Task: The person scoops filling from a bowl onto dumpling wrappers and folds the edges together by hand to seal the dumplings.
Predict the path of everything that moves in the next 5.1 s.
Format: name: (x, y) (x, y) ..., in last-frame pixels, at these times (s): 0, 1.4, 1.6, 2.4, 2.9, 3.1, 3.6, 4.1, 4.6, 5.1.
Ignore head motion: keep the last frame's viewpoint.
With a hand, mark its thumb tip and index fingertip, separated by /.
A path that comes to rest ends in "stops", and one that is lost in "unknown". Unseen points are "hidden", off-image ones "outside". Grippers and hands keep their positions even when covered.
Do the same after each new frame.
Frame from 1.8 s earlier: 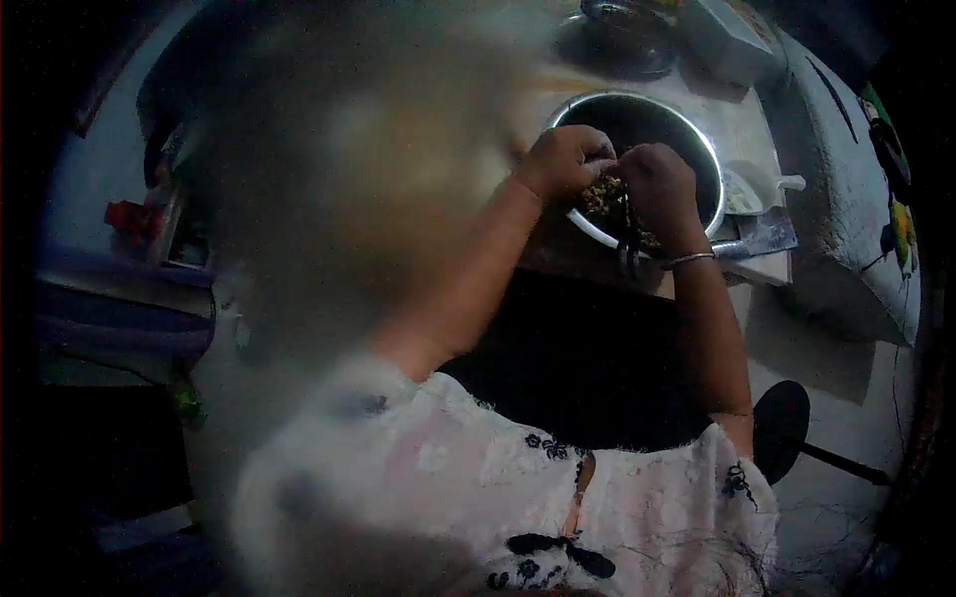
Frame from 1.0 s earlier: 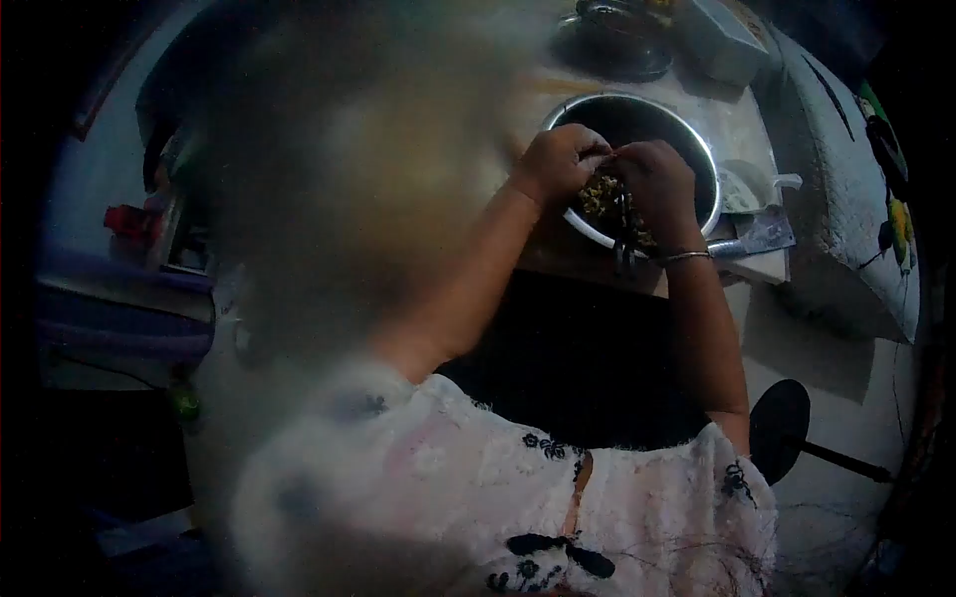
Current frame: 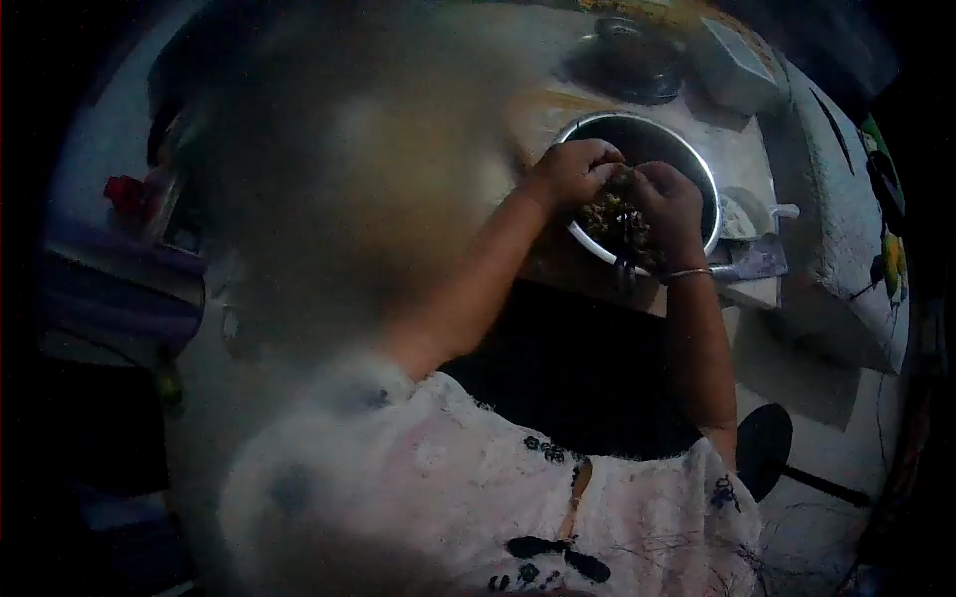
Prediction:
metal spoon with dark handle: (624, 249) (624, 249) (624, 249) (625, 217) (637, 230) (637, 229) (637, 228) (638, 229) (652, 223) (658, 194)
left hand: (615, 167)/(617, 159) (460, 147)/(445, 141) (473, 169)/(457, 160) (475, 138)/(467, 125) (474, 157)/(461, 149) (490, 157)/(479, 146) (486, 173)/(479, 160) (487, 169)/(480, 149) (517, 123)/(518, 116) (565, 130)/(565, 122)
right hand: (634, 176)/(636, 171) (622, 183)/(617, 171) (623, 186)/(619, 174) (628, 266)/(620, 240) (634, 250)/(639, 232) (634, 247)/(640, 229) (635, 246)/(641, 227) (635, 247)/(642, 228) (653, 217)/(658, 208) (664, 167)/(662, 178)

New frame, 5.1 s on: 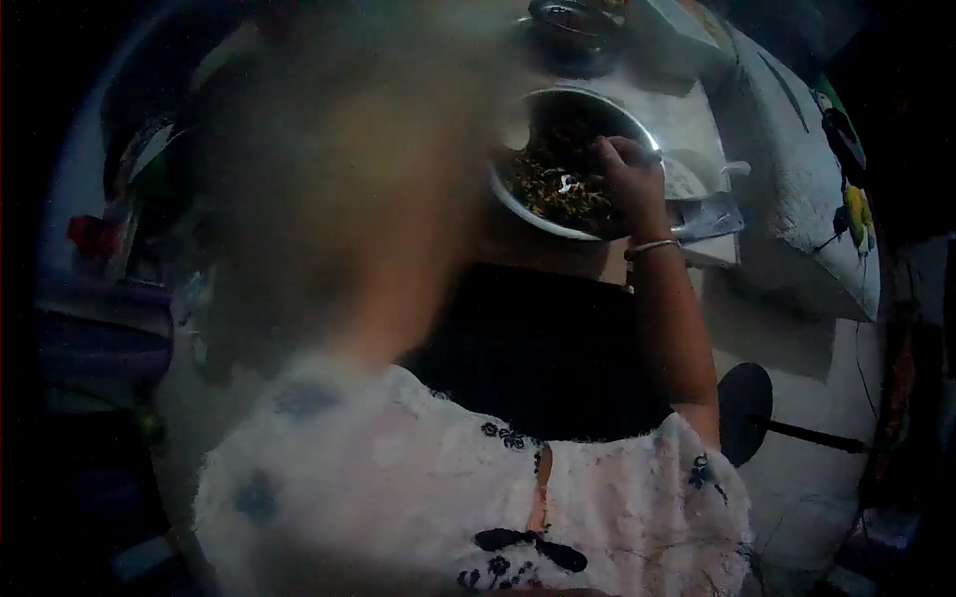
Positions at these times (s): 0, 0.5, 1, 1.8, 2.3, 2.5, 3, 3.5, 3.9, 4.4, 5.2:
metal spoon with dark handle: (600, 169) (597, 164) (608, 173) (593, 165) (617, 170) (624, 163) (563, 181) (575, 199) (585, 194) (564, 209) (564, 209)
pale dumpling wrapper: (515, 128) (510, 123) (504, 125) (528, 132) (514, 126) (517, 128) (526, 129) (528, 132) (528, 135) stops
left hand: (498, 117)/(498, 110) (492, 120)/(495, 105) (492, 106)/(491, 95) (514, 116)/(515, 110) (513, 111)/(514, 105) (505, 120)/(509, 109) (512, 135)/(525, 109) (512, 135)/(538, 113) (508, 134)/(536, 118) (536, 112)/(540, 112) (537, 130)/(540, 132)
right hand: (603, 139)/(603, 151) (609, 145)/(605, 148) (647, 142)/(629, 147) (614, 144)/(607, 156) (656, 150)/(641, 155) (679, 145)/(661, 147) (570, 193)/(574, 180) (578, 199)/(583, 188) (605, 190)/(605, 185) (591, 183)/(580, 160) (548, 143)/(552, 135)

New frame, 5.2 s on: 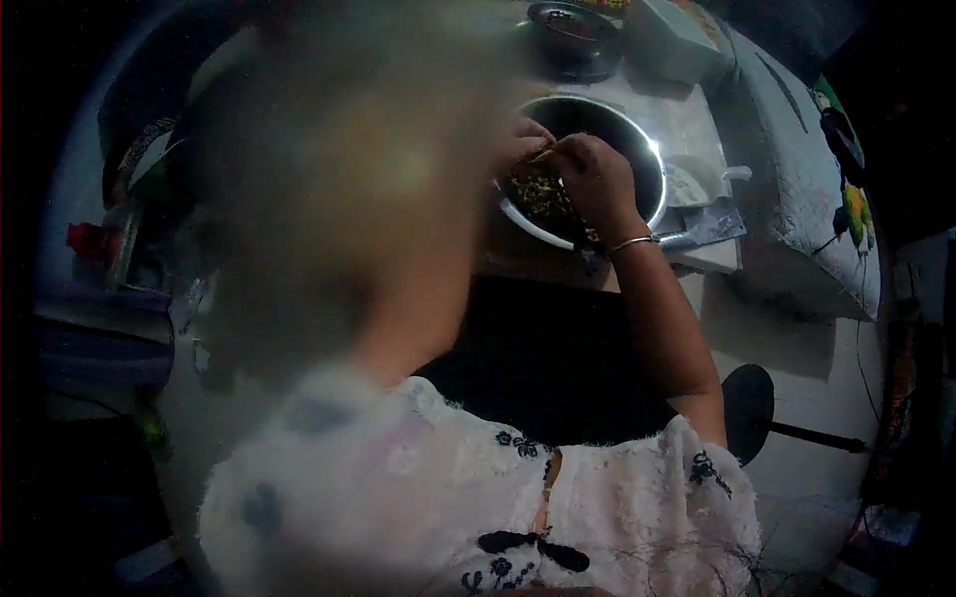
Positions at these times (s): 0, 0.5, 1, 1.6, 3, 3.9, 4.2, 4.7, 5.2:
left hand: (548, 145)/(550, 145) (547, 143)/(554, 131) (555, 162)/(562, 127) (556, 155)/(562, 136) (555, 161)/(554, 142) stops
right hand: (559, 158)/(562, 150) (563, 157)/(560, 151) (563, 156)/(562, 142) (562, 161)/(563, 149) (563, 156)/(569, 131) (576, 153)/(575, 141) (575, 155)/(576, 143) (572, 158)/(576, 144) (586, 156)/(583, 144)

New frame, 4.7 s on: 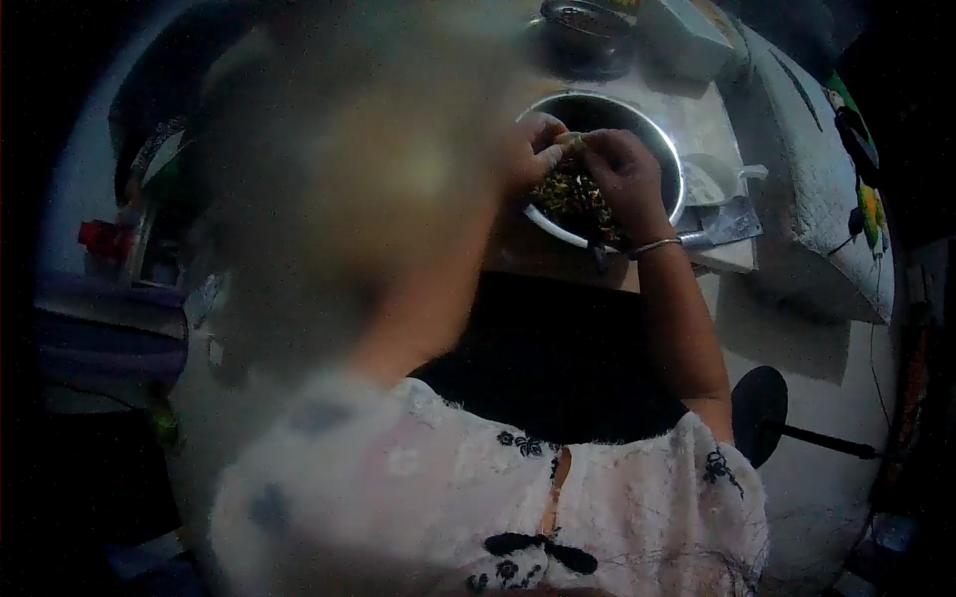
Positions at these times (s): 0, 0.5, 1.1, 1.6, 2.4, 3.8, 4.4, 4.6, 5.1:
right hand: (586, 154)/(590, 140) (600, 152)/(597, 139) (596, 154)/(590, 137) (585, 159)/(588, 136) (595, 152)/(594, 147) (607, 140)/(596, 140) stops

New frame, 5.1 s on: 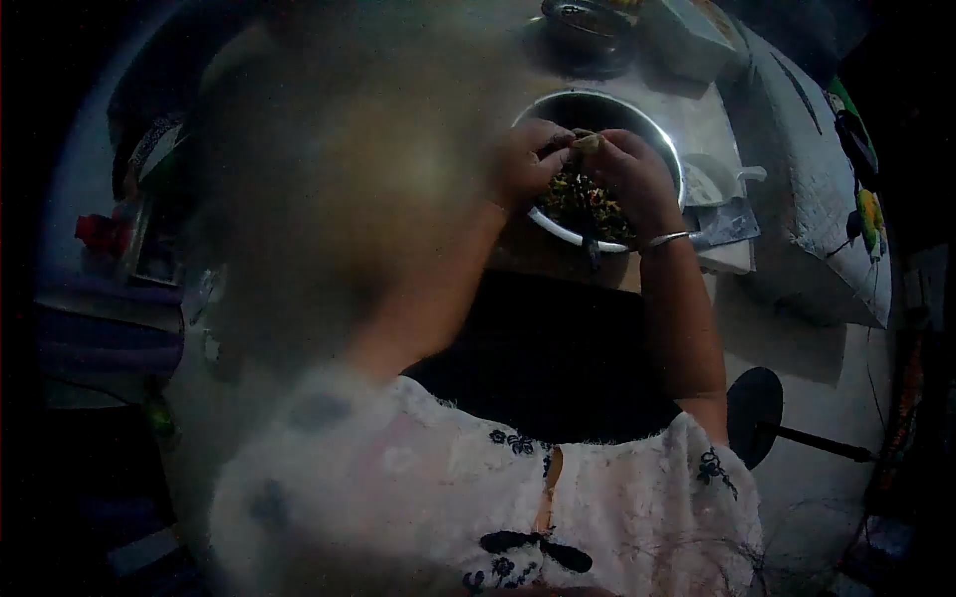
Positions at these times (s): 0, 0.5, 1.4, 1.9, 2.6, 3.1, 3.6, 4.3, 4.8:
right hand: (605, 140)/(595, 138) (603, 141)/(593, 141) (597, 146)/(594, 144) (596, 150)/(593, 147) (591, 152)/(591, 149) (584, 156)/(589, 151) (586, 160)/(589, 153) stops

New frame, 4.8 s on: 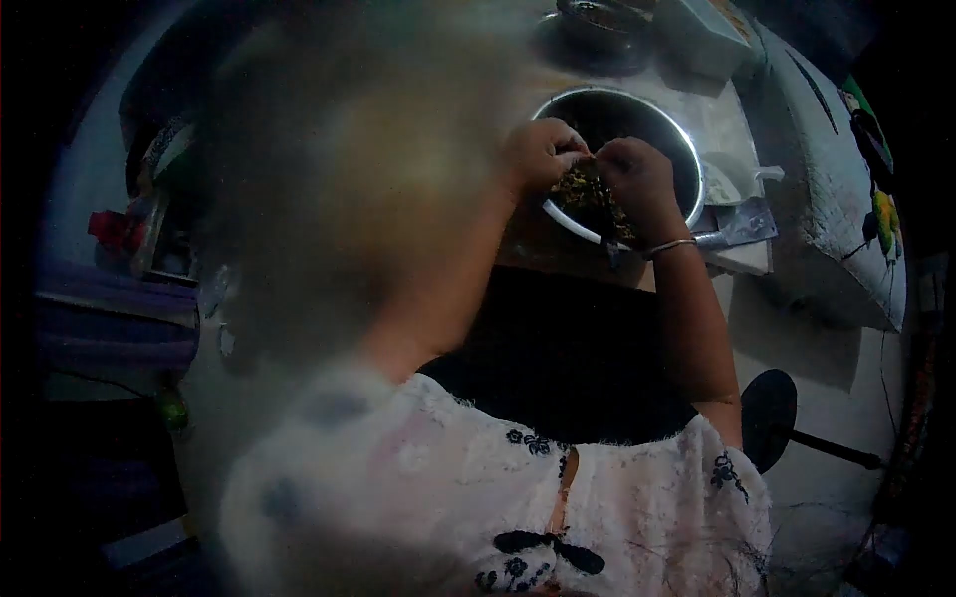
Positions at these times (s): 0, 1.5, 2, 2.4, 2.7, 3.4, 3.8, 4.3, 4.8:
left hand: (582, 160)/(582, 151) (583, 147)/(582, 143) (587, 153)/(585, 147) (584, 155)/(583, 148) (490, 96)/(478, 95) (445, 156)/(428, 149) (448, 168)/(438, 160) (445, 158)/(434, 151) (430, 186)/(444, 163)
right hand: (596, 163)/(602, 156) (618, 139)/(607, 145) (600, 159)/(602, 157) (604, 153)/(602, 152) (602, 153)/(599, 145) (599, 174)/(593, 164) stops

